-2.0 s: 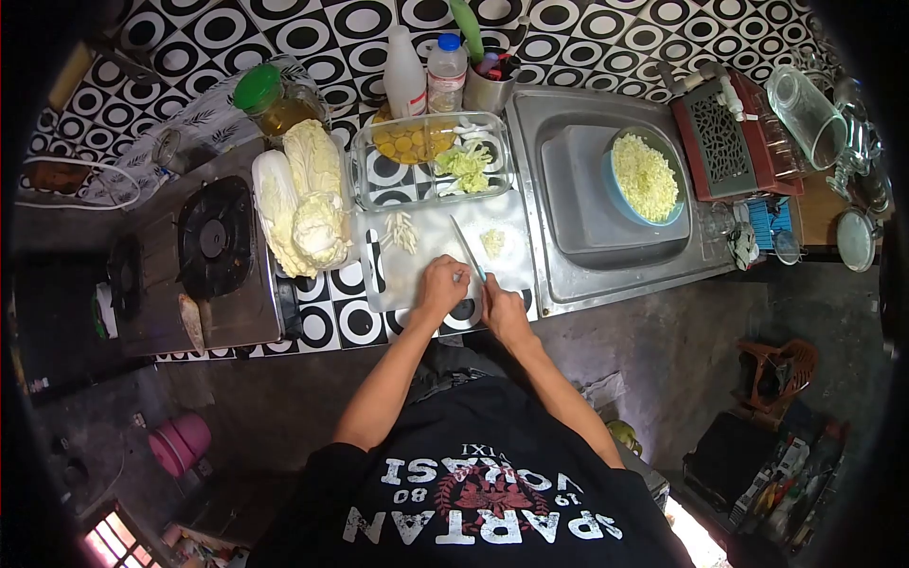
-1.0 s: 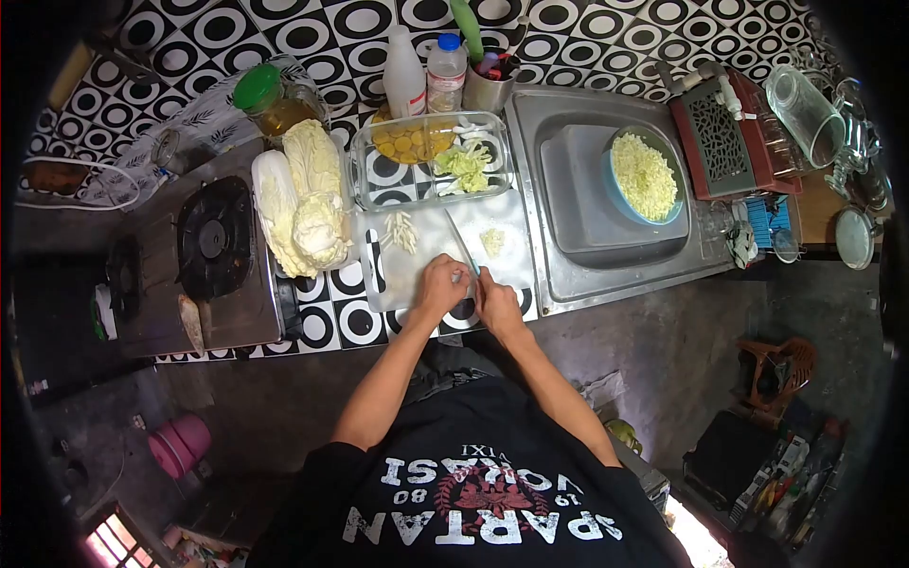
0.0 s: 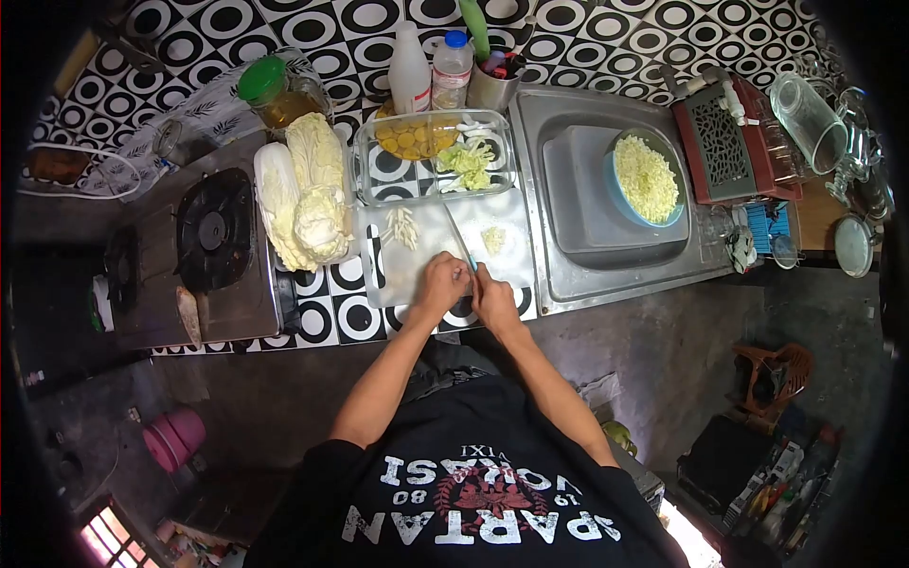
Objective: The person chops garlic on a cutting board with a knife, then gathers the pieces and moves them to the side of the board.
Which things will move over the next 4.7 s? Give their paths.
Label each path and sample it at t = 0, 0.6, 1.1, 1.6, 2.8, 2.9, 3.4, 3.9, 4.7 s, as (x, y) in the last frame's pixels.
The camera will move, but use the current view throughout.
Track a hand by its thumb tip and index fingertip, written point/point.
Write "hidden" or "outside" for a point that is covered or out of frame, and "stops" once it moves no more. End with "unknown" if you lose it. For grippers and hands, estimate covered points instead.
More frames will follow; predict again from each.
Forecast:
kitchen knife with blue handle: (463, 244) (465, 253) (472, 251) (478, 277) (487, 272) (485, 270) (473, 276) (475, 275) (478, 260)
left hand: (465, 273)/(464, 270) (463, 273)/(463, 269) (456, 272)/(457, 269) (414, 255)/(400, 248) (453, 275)/(452, 272) (462, 275)/(462, 273) (454, 277)/(452, 269) (413, 275)/(409, 271) (454, 276)/(452, 271)
right hand: (474, 280)/(477, 266) (478, 287)/(480, 275) (488, 291)/(489, 276) (500, 311)/(498, 294) (499, 311)/(500, 294) (498, 308)/(500, 288) (489, 313)/(491, 292) (490, 314)/(491, 292) (484, 302)/(486, 281)

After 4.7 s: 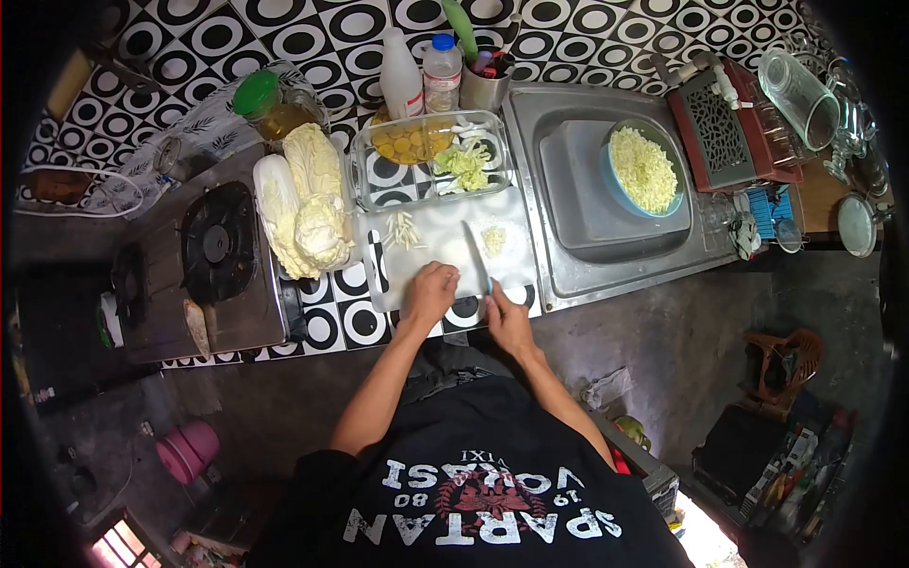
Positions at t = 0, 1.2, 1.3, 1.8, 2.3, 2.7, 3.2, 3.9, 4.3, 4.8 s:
left hand: (455, 277)/(454, 272) (470, 273)/(474, 271) (469, 272)/(472, 270) (470, 273)/(471, 271) (469, 273)/(472, 271) (471, 274)/(471, 272) (469, 275)/(471, 271) (470, 275)/(471, 271) (462, 269)/(462, 259) (441, 279)/(441, 270)
right hand: (486, 301)/(488, 280) (488, 289)/(490, 263) (489, 287)/(490, 261) (488, 286)/(490, 261) (485, 286)/(487, 262) (483, 287)/(487, 264) (482, 287)/(485, 265) (483, 287)/(485, 263) (482, 297)/(486, 275) (493, 305)/(495, 283)

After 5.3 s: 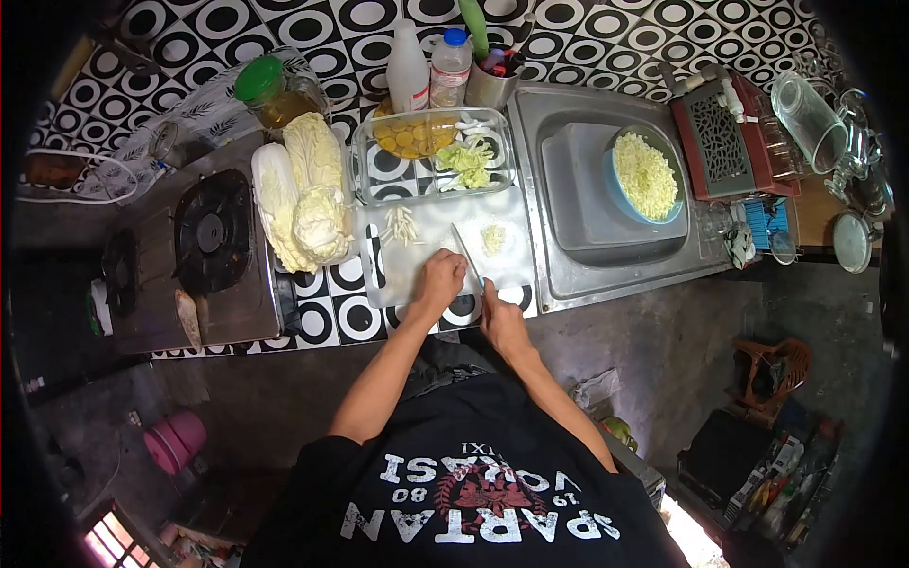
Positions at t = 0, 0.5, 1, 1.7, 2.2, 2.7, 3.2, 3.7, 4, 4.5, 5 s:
kitchen knife with blue handle: (472, 261) (468, 254) (466, 253) (462, 252) (459, 250) (459, 253) (502, 260) (483, 287) (492, 263) (490, 262) (482, 255)
left hand: (463, 264)/(464, 262) (459, 267)/(461, 260) (457, 267)/(460, 264) (456, 266)/(459, 264) (456, 268)/(458, 265) (453, 267)/(458, 265) (478, 267)/(467, 248) (435, 248)/(431, 236) (422, 256)/(419, 246) (419, 246)/(416, 243) (471, 267)/(469, 265)
right hand: (487, 310)/(487, 280) (483, 296)/(486, 271) (479, 295)/(481, 269) (473, 292)/(476, 270) (472, 291)/(474, 268) (471, 290)/(473, 266) (514, 302)/(515, 280) (516, 315)/(509, 297) (519, 296)/(513, 278) (513, 295)/(509, 276) (502, 299)/(502, 268)

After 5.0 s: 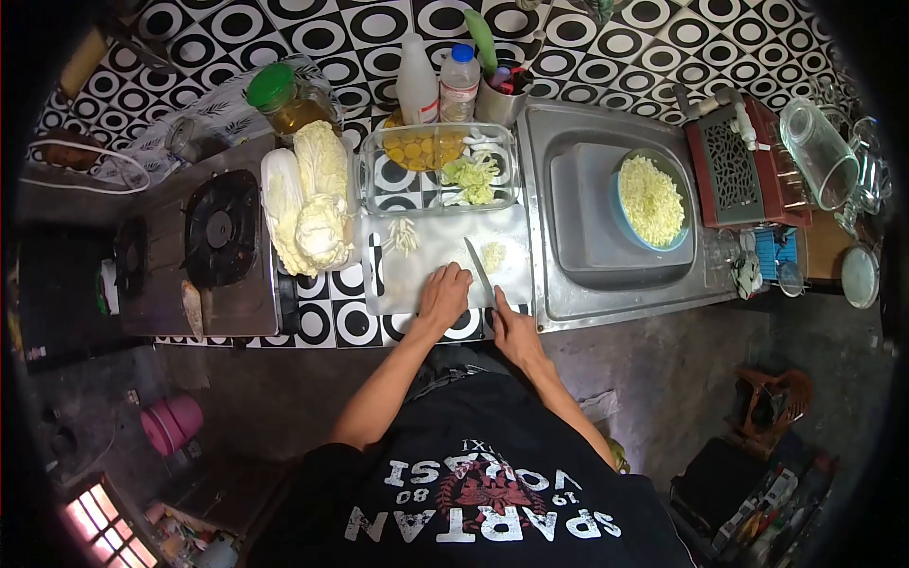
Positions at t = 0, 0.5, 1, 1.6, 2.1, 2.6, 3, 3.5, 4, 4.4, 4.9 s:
left hand: (469, 282)/(467, 280) (466, 283)/(466, 280) (465, 285)/(465, 280) (463, 286)/(461, 279) (463, 280)/(462, 273) (466, 279)/(465, 273) (465, 278)/(467, 271) (445, 275)/(447, 266) (409, 254)/(399, 241) (399, 248)/(396, 241) (390, 251)/(388, 241)
right hand: (496, 316)/(499, 285) (485, 309)/(488, 271) (484, 309)/(486, 272) (481, 306)/(483, 271) (482, 318)/(484, 284) (486, 310)/(486, 275) (483, 308)/(484, 276) (482, 322)/(480, 290) (489, 314)/(488, 286) stops

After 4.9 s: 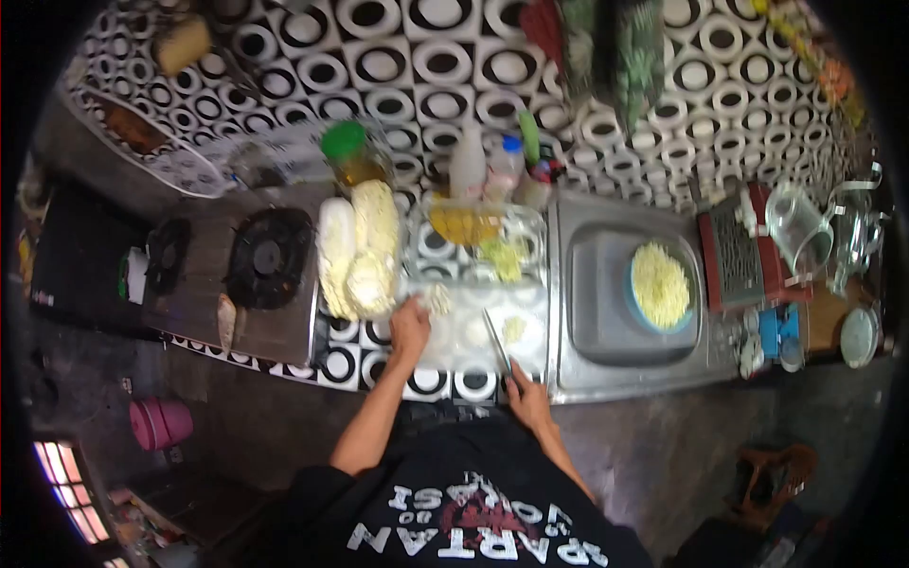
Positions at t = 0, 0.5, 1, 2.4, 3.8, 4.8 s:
kitchen knife with blue handle: (498, 345) (495, 341) (494, 357) (483, 332) (491, 320) (490, 321)
left hand: (424, 311)/(423, 302) (466, 341)/(473, 334) (482, 347)/(482, 343) (477, 348)/(478, 343) (483, 341)/(485, 338) (483, 339)/(485, 336)
right hand: (509, 382)/(511, 359) (499, 370)/(507, 347) (495, 384)/(501, 366) (489, 381)/(490, 338) (490, 372)/(500, 328) (486, 377)/(500, 329)

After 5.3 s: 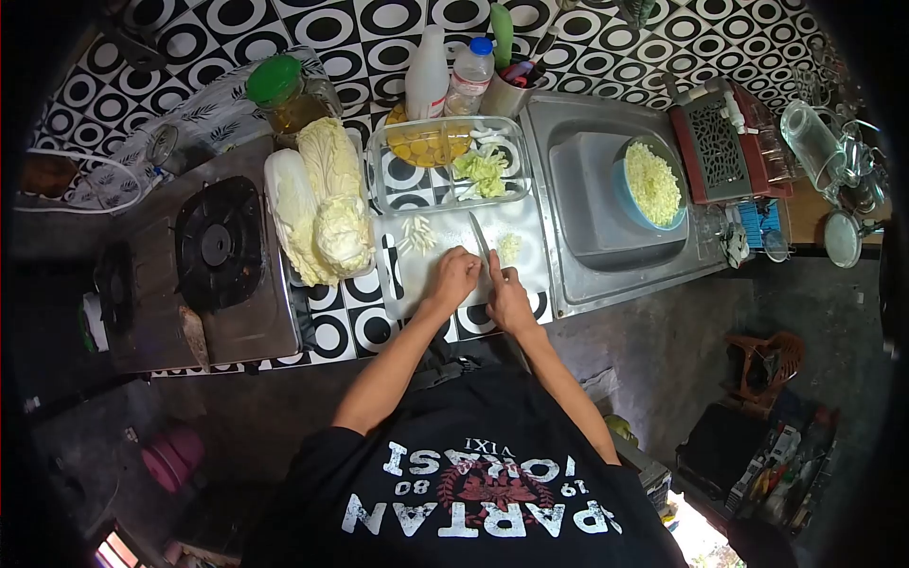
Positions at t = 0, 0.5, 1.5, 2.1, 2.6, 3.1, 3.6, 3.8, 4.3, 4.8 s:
kitchen knife with blue handle: (483, 246) (482, 247) (480, 277) (494, 269) (499, 263) (494, 262) (491, 258) (484, 249) (482, 252) (487, 258)
left hand: (477, 266)/(478, 264) (477, 267)/(477, 265) (431, 264)/(424, 254) (421, 257)/(416, 246) (474, 277)/(471, 267) (485, 272)/(485, 265) stops
right hand: (497, 301)/(497, 251) (489, 305)/(492, 252) (506, 320)/(492, 281) (518, 310)/(507, 272) (517, 309)/(511, 268) (515, 309)/(505, 270) (509, 308)/(502, 263) (503, 297)/(495, 253) (501, 305)/(494, 256) (504, 310)/(498, 263)

